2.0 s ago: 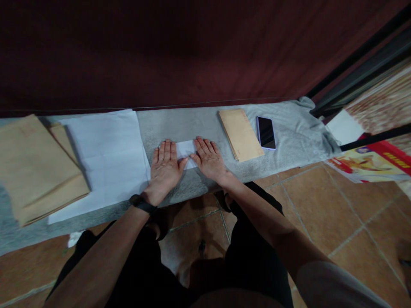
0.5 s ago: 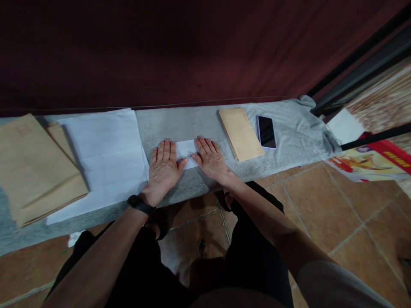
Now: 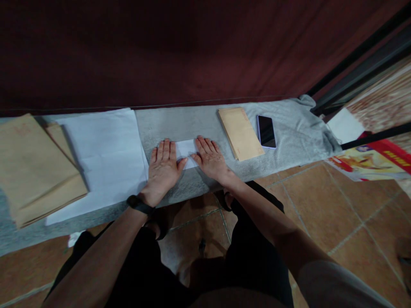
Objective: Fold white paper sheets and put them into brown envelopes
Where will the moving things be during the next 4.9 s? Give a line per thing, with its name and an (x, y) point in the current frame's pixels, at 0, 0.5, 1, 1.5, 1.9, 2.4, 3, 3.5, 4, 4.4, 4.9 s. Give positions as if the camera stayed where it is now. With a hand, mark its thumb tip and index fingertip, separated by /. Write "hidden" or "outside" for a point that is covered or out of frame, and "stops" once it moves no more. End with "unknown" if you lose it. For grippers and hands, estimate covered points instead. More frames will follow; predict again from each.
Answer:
folded white paper sheet: (182, 155) (182, 155) (182, 155) (181, 155) (181, 155) (183, 154) (183, 153) (167, 139) (186, 153) (187, 160) (186, 159)
left hand: (185, 160)/(173, 143) (185, 160)/(173, 143) (181, 158)/(168, 143) (187, 166)/(183, 147) (191, 167)/(183, 149) (193, 169)/(189, 152) (194, 168)/(189, 152) (161, 142)/(165, 140) (171, 162)/(163, 143) (172, 167)/(165, 150) (182, 165)/(182, 157)

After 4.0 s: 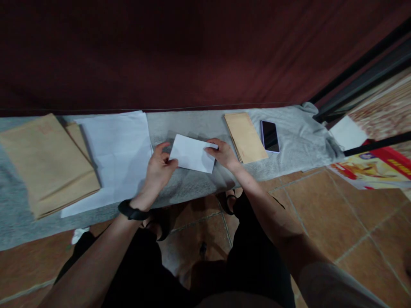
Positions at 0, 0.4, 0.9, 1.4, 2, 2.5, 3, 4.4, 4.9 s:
left hand: (179, 162)/(172, 144) (180, 168)/(173, 150) (190, 165)/(189, 158) (199, 166)/(188, 149) (193, 166)/(182, 150) (196, 168)/(191, 151) (209, 184)/(209, 168) (193, 166)/(192, 149) (211, 164)/(214, 153)
right hand: (207, 150)/(205, 145) (197, 157)/(193, 145) (195, 168)/(193, 154) (202, 164)/(201, 149) (208, 161)/(211, 147) (208, 165)/(204, 151) (207, 165)/(205, 152) (201, 191)/(202, 169) (199, 198)/(196, 180)

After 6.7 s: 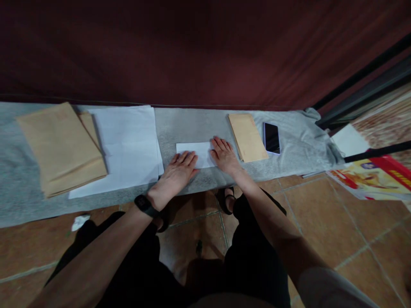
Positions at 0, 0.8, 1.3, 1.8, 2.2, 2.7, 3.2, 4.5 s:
folded white paper sheet: (196, 156) (195, 133) (194, 146) (204, 146) (198, 147) (206, 137) stops
brown envelope with red stamp: (60, 140) (60, 140) (60, 140) (54, 141) (139, 145) (170, 156) (188, 164) (190, 161)
left hand: (195, 170)/(198, 158) (182, 148)/(164, 126) (162, 147)/(163, 138) (80, 164)/(88, 166) (168, 167)/(170, 167) (192, 178)/(189, 142) (193, 184)/(198, 147) (195, 177)/(200, 147)
right hand: (212, 152)/(211, 141) (207, 144)/(202, 143) (209, 147)/(210, 145) (215, 148)/(216, 144) (205, 150)/(202, 143) (200, 166)/(195, 162) (216, 162)/(210, 158) (222, 156)/(214, 156)

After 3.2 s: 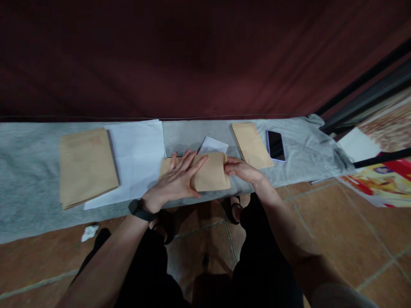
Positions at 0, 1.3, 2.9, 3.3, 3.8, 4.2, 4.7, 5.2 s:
folded white paper sheet: (213, 150) (213, 150) (213, 150) (213, 150) (213, 150) (218, 157) (230, 133) (231, 130)
brown envelope with red stamp: (195, 173) (197, 170) (198, 175) (200, 176) (179, 157) (177, 159) (172, 159) (171, 158)
left hand: (200, 193)/(205, 156) (202, 186)/(206, 156) (202, 193)/(213, 166) (197, 190)/(208, 164) (184, 174)/(176, 141) (182, 175)/(175, 142) (178, 176)/(167, 143) (180, 173)/(165, 140)
right hand: (222, 171)/(216, 167) (228, 165)/(220, 165) unknown

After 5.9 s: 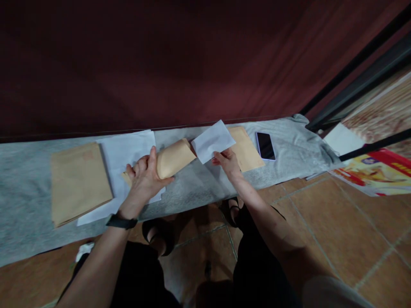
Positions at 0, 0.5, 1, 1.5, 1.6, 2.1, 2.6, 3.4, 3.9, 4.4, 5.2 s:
folded white paper sheet: (213, 142) (220, 142) (223, 144) (220, 143) (221, 146) (217, 152) (219, 153) hidden hidden hidden hidden
brown envelope with red stamp: (162, 164) (167, 167) (170, 170) (169, 168) (169, 167) (173, 168) (181, 168) (183, 166) (194, 146) (190, 151) (203, 143)
left hand: (173, 177)/(153, 149) (174, 180)/(160, 149) (176, 183)/(166, 152) (177, 182)/(165, 151) (177, 182)/(165, 151) (179, 184)/(170, 152) (186, 185)/(178, 154) (189, 184)/(181, 153) (185, 165)/(163, 148) (199, 172)/(195, 167) (192, 168)/(189, 162)
right hand: (211, 152)/(215, 152) (214, 152)/(218, 153) (215, 151)/(219, 153) (213, 155)/(215, 157) (219, 150)/(222, 152) (215, 157)/(219, 155) (210, 164)/(211, 167) (210, 164)/(211, 157) (215, 161)/(217, 158) (209, 170)/(210, 166) (211, 166)/(208, 161)

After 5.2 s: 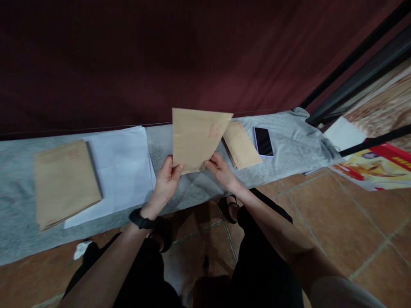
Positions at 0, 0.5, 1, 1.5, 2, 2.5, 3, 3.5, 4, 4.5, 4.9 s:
brown envelope with red stamp: (196, 139) (187, 140) (188, 155) stops
left hand: (185, 166)/(182, 160) (183, 167)/(181, 158) (179, 170)/(176, 156) (186, 180)/(188, 174) (182, 176)/(184, 177) (179, 176)/(184, 165) (200, 190)/(197, 172) (205, 197)/(199, 176) stops
right hand: (204, 164)/(202, 158) (204, 165)/(201, 160) (201, 181)/(194, 170) (202, 178)/(197, 173) (198, 179)/(192, 175) (189, 197)/(188, 177) (199, 190)/(194, 176) (191, 178)/(183, 170) (179, 154)/(174, 145) (178, 147)/(176, 138) (179, 165)/(175, 157)

